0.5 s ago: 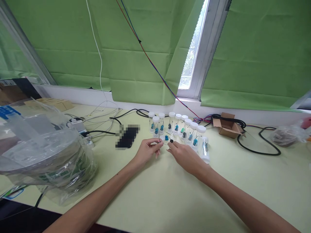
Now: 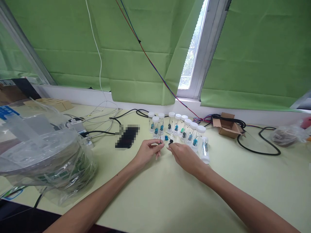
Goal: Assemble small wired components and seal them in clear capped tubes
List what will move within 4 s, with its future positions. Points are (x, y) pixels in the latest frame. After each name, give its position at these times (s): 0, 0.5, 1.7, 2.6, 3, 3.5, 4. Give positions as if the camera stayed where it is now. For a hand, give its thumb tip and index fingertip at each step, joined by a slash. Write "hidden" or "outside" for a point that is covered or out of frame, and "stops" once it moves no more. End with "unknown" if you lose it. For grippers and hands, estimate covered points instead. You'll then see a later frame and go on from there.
left hand: (166, 144)/(165, 149) (167, 147)/(166, 147) (166, 144)/(165, 142) (162, 140)/(160, 141) (162, 139)/(164, 143) (164, 141)/(164, 147) (165, 142)/(165, 147)
right hand: (170, 149)/(172, 156) (171, 145)/(174, 155) (169, 146)/(170, 156) (171, 154)/(173, 156) (170, 153)/(171, 153) (168, 153)/(168, 145) (168, 153)/(167, 146)

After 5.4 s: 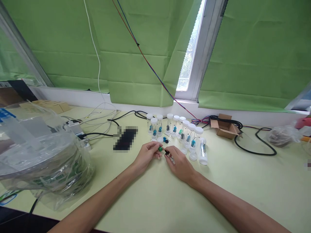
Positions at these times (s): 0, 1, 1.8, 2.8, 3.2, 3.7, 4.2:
left hand: (163, 144)/(163, 147) (164, 145)/(165, 147) (166, 147)/(166, 146) (166, 147)/(164, 147) (166, 146)/(164, 146) (166, 147)/(165, 145) (167, 150)/(167, 147)
right hand: (168, 156)/(162, 151) (167, 156)/(162, 153) (169, 154)/(164, 151) (170, 154)/(164, 150) (169, 153)/(165, 150) (166, 151)/(170, 149) (168, 149)/(170, 148)

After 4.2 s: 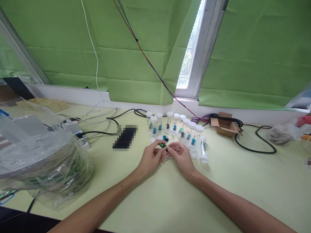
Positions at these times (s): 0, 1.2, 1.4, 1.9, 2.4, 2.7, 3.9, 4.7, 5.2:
small green circuit board with antenna wire: (162, 145) (166, 149) (166, 149) (167, 150) (166, 150) (165, 149) (166, 150) stops
left hand: (167, 148)/(167, 146) (166, 151)/(171, 150) (166, 152)/(172, 150) (169, 154)/(173, 149) (168, 153)/(172, 148) (166, 153)/(170, 148) (169, 154)/(173, 147) (169, 155)/(175, 148) (168, 154)/(176, 147)

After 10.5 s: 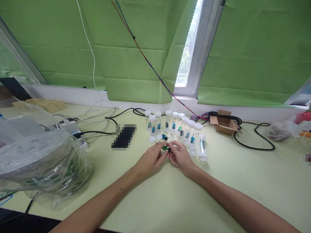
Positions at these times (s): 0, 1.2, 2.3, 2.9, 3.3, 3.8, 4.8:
right hand: (168, 142)/(168, 147) (167, 143)/(169, 152) stops

